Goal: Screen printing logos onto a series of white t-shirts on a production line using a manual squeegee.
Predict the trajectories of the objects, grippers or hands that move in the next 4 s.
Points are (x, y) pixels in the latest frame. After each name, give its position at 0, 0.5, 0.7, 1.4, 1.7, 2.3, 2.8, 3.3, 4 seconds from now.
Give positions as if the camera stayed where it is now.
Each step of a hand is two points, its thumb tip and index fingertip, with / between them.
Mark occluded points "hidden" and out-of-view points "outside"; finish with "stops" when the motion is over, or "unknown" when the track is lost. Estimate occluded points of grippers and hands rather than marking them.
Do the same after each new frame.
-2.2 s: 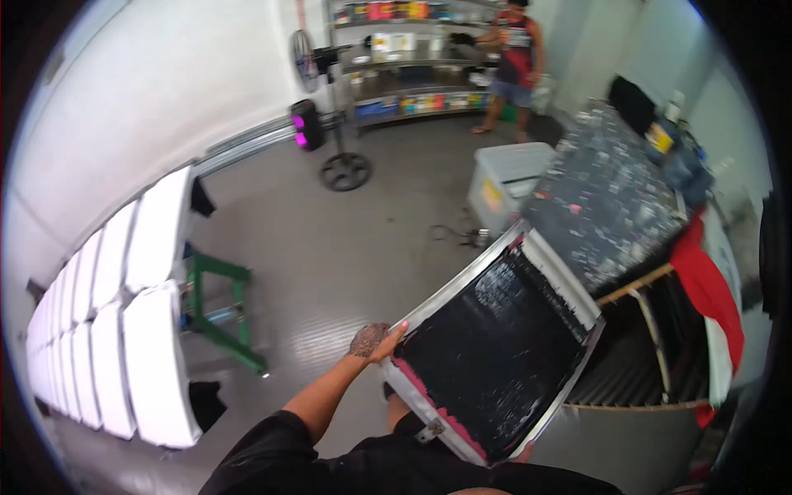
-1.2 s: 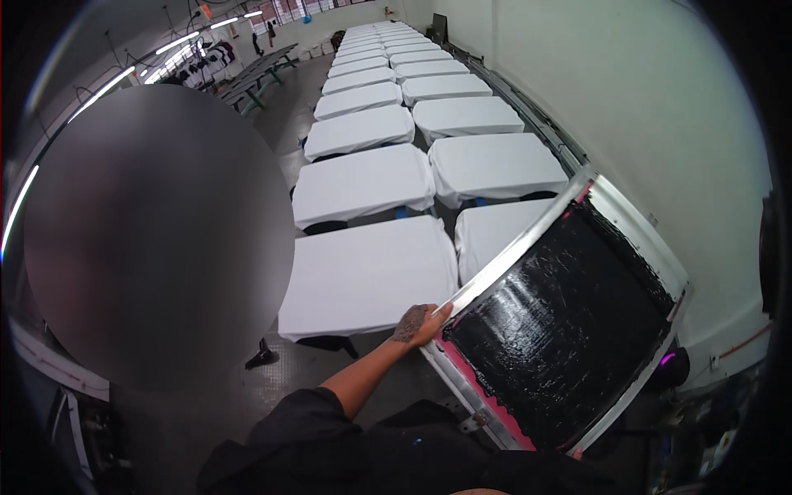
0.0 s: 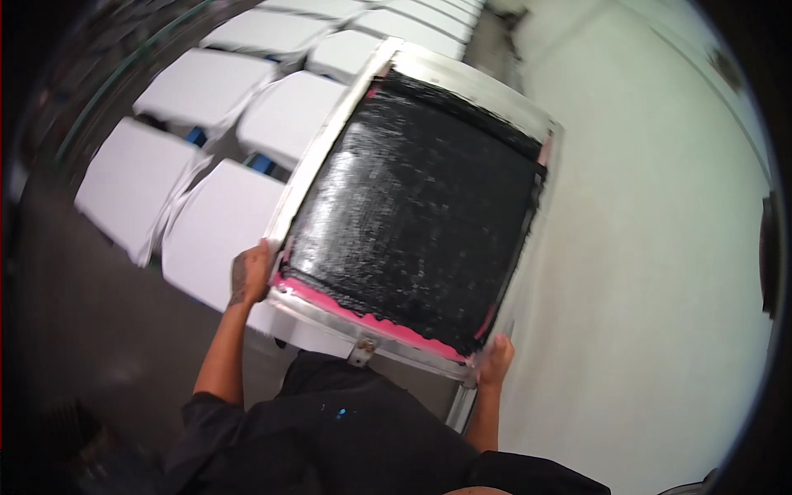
aluminium-framed printing screen with black ink: (415, 210) (358, 250) (310, 271) (281, 257) (296, 240) (290, 244) (282, 240) (293, 243) (287, 258)
metal squeegee with green blade: (474, 94) (397, 108) (293, 135) (221, 160) (235, 151) (242, 149) (237, 145) (240, 150) (224, 147)
left hand: (265, 237)/(263, 265) (225, 297)/(234, 313) (217, 345)/(232, 362) (245, 362)/(253, 365) (270, 356)/(274, 363) (296, 367)/(289, 372) (342, 358)/(340, 356) (366, 336)/(369, 341) (298, 349)/(299, 352)
right hand: (499, 337)/(494, 351) (478, 344)/(471, 355) (451, 326)/(450, 333) (436, 273)/(443, 282) (441, 251)/(448, 261) (403, 256)/(415, 267) (400, 261)/(408, 271) (433, 270)/(444, 271) (404, 239)/(415, 221)

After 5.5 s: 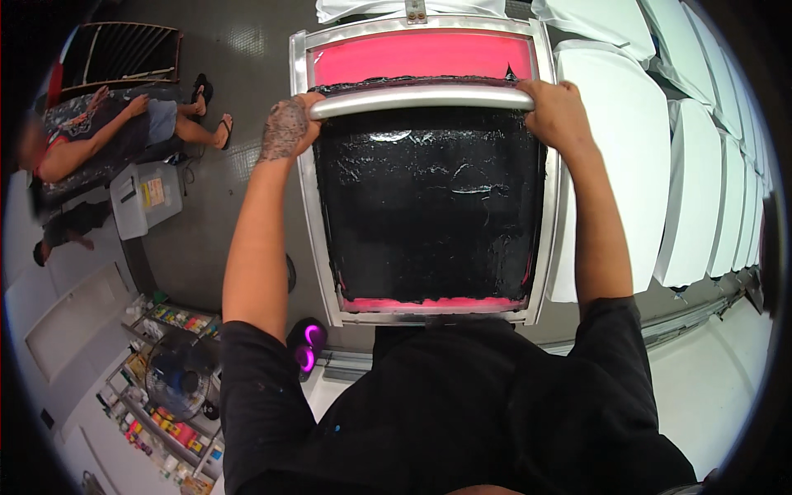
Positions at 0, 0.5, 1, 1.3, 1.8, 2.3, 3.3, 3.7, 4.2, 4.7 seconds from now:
metal squeegee with green blade: (423, 98) (437, 254) (424, 281) (431, 305) (432, 280) (433, 305) (440, 92) (438, 306) (435, 237) (432, 175)
left hand: (317, 121)/(320, 104) (364, 251)/(349, 235) (352, 267)/(341, 251) (359, 294)/(357, 283) (354, 268)/(345, 262) (358, 297)/(357, 287) (352, 105)/(336, 89) (352, 301)/(350, 287) (351, 237)/(350, 221) (341, 182)/(331, 168)
right hand: (538, 114)/(523, 91) (550, 249)/(544, 229) (537, 273)/(536, 253) (530, 295)/(527, 279) (535, 273)/(533, 257) (525, 304)/(524, 290) (533, 103)/(538, 83) (533, 302)/(530, 286) (540, 236)/(536, 225) (545, 190)/(551, 167)

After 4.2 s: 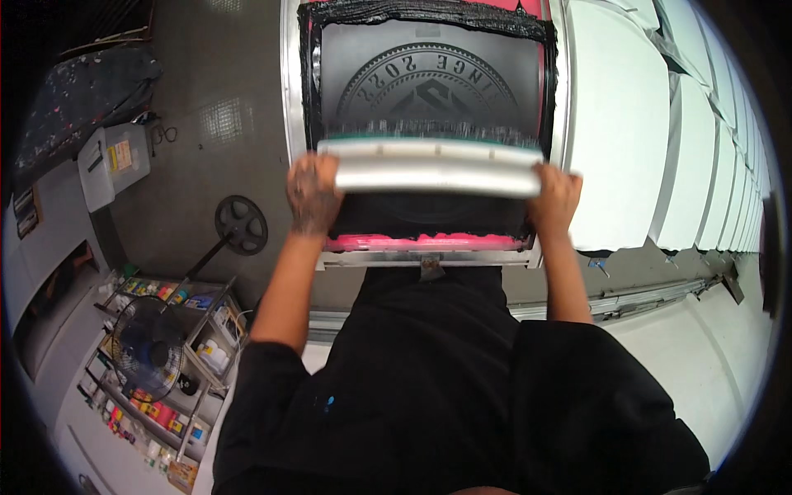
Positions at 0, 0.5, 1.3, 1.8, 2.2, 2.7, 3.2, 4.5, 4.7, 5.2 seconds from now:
aluminium-framed printing screen with black ink: (428, 114) (428, 114) (428, 114) (428, 114) (428, 114) (439, 123) (442, 103) (430, 121) stops
metal squeegee with green blade: (433, 167) (435, 92) (442, 119) outside outside (433, 10) (433, 225) (440, 207) (433, 241) (430, 254)
left hand: (333, 171)/(334, 152) (326, 108)/(315, 94) (335, 123)/(336, 106) (340, 16)/outside (409, 224)/(406, 218) (446, 273)/(433, 275) (454, 249)/(442, 250) (338, 216)/(335, 196) (342, 244)/(337, 223) (341, 256)/(339, 244)
right hand: (541, 179)/(537, 166) (549, 131)/(556, 109) (547, 141)/(546, 127) (550, 35)/(559, 16) (496, 13)/outside (498, 42)/(493, 24) (492, 240)/(480, 223) (547, 218)/(544, 197) (531, 250)/(531, 234) (517, 258)/(518, 249)

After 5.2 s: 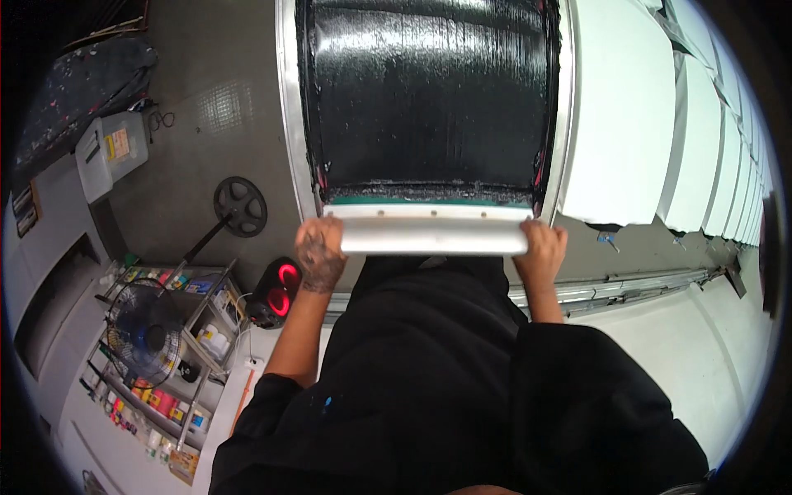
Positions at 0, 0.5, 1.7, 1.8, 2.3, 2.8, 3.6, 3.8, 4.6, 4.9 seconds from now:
aluminium-framed printing screen with black ink: (428, 93) (428, 93) (428, 93) (428, 93) (428, 93) (436, 92) (430, 98) (417, 91) (486, 88) (445, 88)
metal squeegee with green blade: (432, 230) (443, 6) (434, 6) outside hidden hidden (486, 69) (554, 69) (614, 131) (570, 116)
left hand: (339, 234)/(337, 222) (342, 24)/(321, 6) (332, 24)/(324, 8) (334, 4)/outside (359, 25)/(341, 16) (442, 256)/(432, 255) (375, 192)/(364, 196) (290, 175)/(288, 180) (347, 152)/(345, 162) (321, 181)/(320, 187)
right hand: (522, 234)/(523, 225) (551, 43)/(556, 29) (549, 51)/(555, 35) (541, 20)/(550, 4) outside (501, 8)/outside (525, 138)/(539, 124) (560, 104)/(563, 107) (619, 148)/(604, 144) (573, 138)/(564, 138)

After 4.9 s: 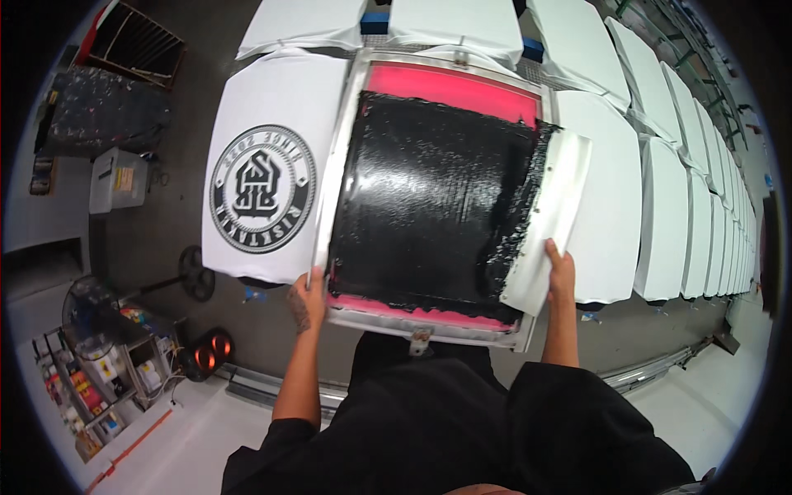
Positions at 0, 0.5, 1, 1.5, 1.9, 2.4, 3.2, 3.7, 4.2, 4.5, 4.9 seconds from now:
aluminium-framed printing screen with black ink: (439, 198) (420, 198) (439, 208) (430, 211) (427, 201) stops
metal squeegee with green blade: (547, 220) (537, 203) (451, 91) (416, 200) (409, 311) (419, 315) (483, 133) (416, 315) (436, 124) (425, 221) (418, 320)
left hand: (320, 267)/(317, 274) (316, 289)/(306, 288) (440, 354)/(433, 345) (417, 358)/(414, 345) (378, 340)/(351, 323) (338, 312)/(336, 304) (362, 120)/(347, 106) (328, 314)/(332, 300) (360, 119)/(348, 104) (321, 222)/(320, 201) (329, 317)/(334, 302)
right hand: (549, 240)/(542, 242) (543, 228)/(536, 225) (508, 135)/(512, 118) (495, 233)/(485, 207) (471, 328)/(459, 312) (504, 323)/(505, 312) (518, 146)/(532, 132) (505, 317)/(505, 311) (519, 149)/(530, 134) (536, 234)/(533, 218) (502, 324)/(502, 318)

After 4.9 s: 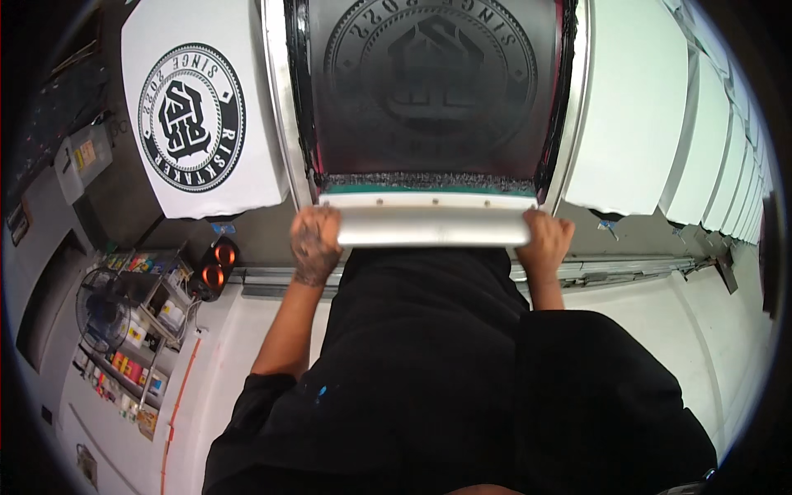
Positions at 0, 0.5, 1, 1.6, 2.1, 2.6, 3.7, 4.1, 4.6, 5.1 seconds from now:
metal squeegee with green blade: (432, 220) outside outside outside (425, 185) (394, 31) (438, 209) (439, 208) (465, 206) outside
left hand: (333, 228)/(335, 211) outside outside (442, 252)/(430, 248) (447, 230)/(438, 222) (438, 240)/(418, 241) (336, 215)/(331, 197) (342, 216)/(339, 214) (371, 211)/(369, 207) outside
right hand: (525, 222)/(526, 216) (561, 22)/(567, 11) outside outside (489, 207)/(477, 194) (498, 66)/(486, 47) (544, 221)/(544, 205) (533, 219)/(539, 210) (549, 214)/(556, 204) (562, 18)/(576, 11)

